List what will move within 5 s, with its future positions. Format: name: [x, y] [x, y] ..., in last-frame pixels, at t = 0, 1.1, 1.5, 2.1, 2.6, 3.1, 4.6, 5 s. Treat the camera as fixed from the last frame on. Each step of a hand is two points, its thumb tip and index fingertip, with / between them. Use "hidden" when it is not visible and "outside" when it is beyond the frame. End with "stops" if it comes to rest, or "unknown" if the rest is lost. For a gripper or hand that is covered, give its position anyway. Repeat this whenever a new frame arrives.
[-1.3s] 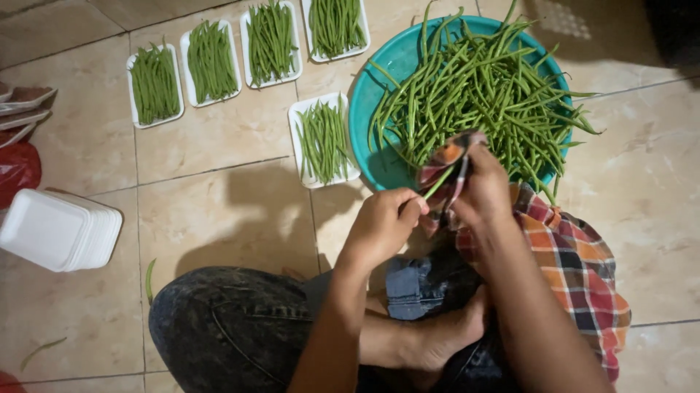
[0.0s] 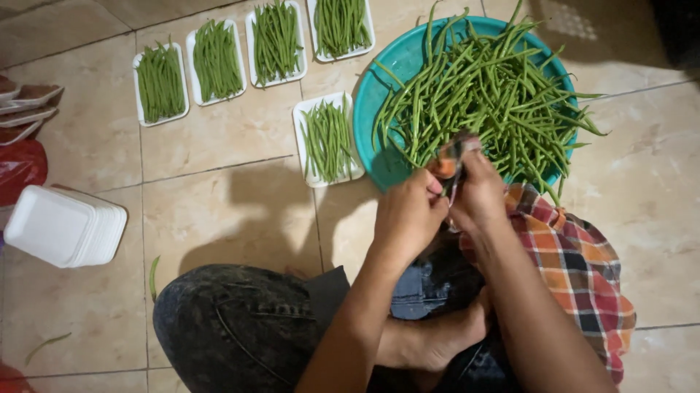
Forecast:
orange plaid cloth: [545, 242] [495, 204] [496, 207] [487, 213] [485, 227] [538, 240] [544, 244] [498, 232]
green bean: hidden hidden hidden hidden [397, 113] hidden [464, 173] [479, 151]
left hand: [447, 201]/[438, 193] [327, 165]/[335, 170] [320, 169]/[329, 169] [380, 132]/[386, 134] [395, 121]/[391, 122] [454, 175]/[455, 174] [451, 186]/[458, 189] [437, 188]/[449, 192]
right hand: [461, 141]/[456, 162] [566, 124]/[553, 142] [565, 124]/[556, 143] [527, 126]/[521, 153] [497, 136]/[478, 140] [467, 157]/[456, 159] [493, 132]/[470, 140] [530, 121]/[504, 117]

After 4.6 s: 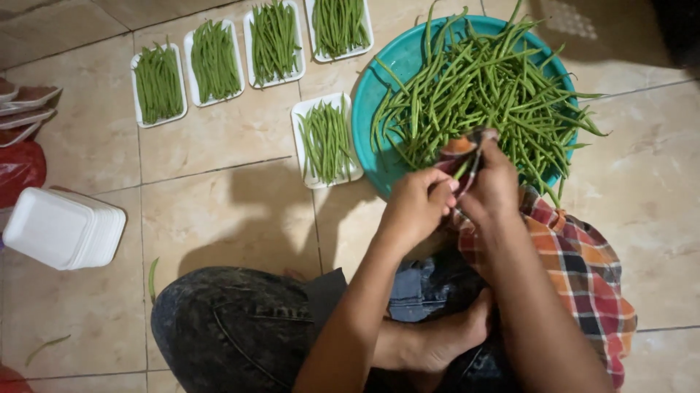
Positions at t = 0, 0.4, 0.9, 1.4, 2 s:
orange plaid cloth: [544, 240] [498, 229] [548, 239] [528, 227] [528, 219]
green bean: [463, 169] [478, 147] [467, 161] [414, 125] [328, 78]
left hand: [450, 183]/[457, 186] [436, 184]/[448, 189] [441, 137]/[437, 130] [401, 95]/[398, 94] [299, 61]/[303, 58]
right hand: [492, 128]/[469, 136] [529, 116]/[503, 113] [480, 135]/[469, 162] [435, 155]/[424, 163] [435, 167]/[430, 177]

